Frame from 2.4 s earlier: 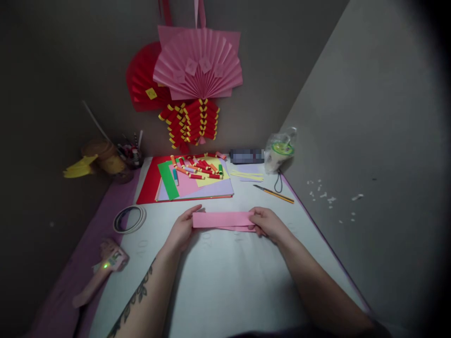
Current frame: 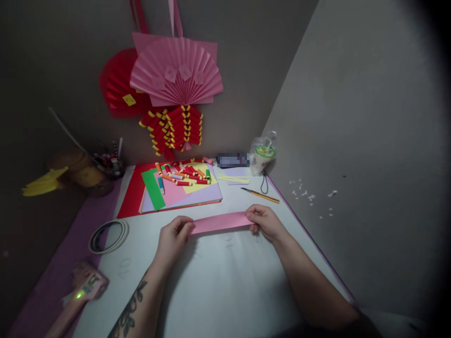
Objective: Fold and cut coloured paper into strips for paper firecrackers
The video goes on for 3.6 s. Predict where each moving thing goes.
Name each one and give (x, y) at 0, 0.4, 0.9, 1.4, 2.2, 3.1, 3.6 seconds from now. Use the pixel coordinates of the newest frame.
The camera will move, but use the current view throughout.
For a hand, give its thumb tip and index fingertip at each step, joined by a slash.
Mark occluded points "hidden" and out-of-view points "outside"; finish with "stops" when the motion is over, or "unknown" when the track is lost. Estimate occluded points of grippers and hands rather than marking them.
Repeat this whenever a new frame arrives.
pink paper strips: (221, 223) (206, 226) (204, 230) (205, 227) (209, 227) (238, 180) (237, 182)
left hand: (192, 223)/(192, 224) (179, 220)/(177, 217) (179, 221)/(176, 224) (179, 221)/(177, 223) (187, 227)/(185, 218) (178, 225)/(180, 219) (175, 233)/(173, 235)
right hand: (245, 214)/(247, 216) (234, 219)/(237, 220) (227, 231)/(225, 222) (234, 229)/(229, 217) (234, 218)/(234, 219) (256, 179)/(259, 172) (172, 221)/(162, 214)

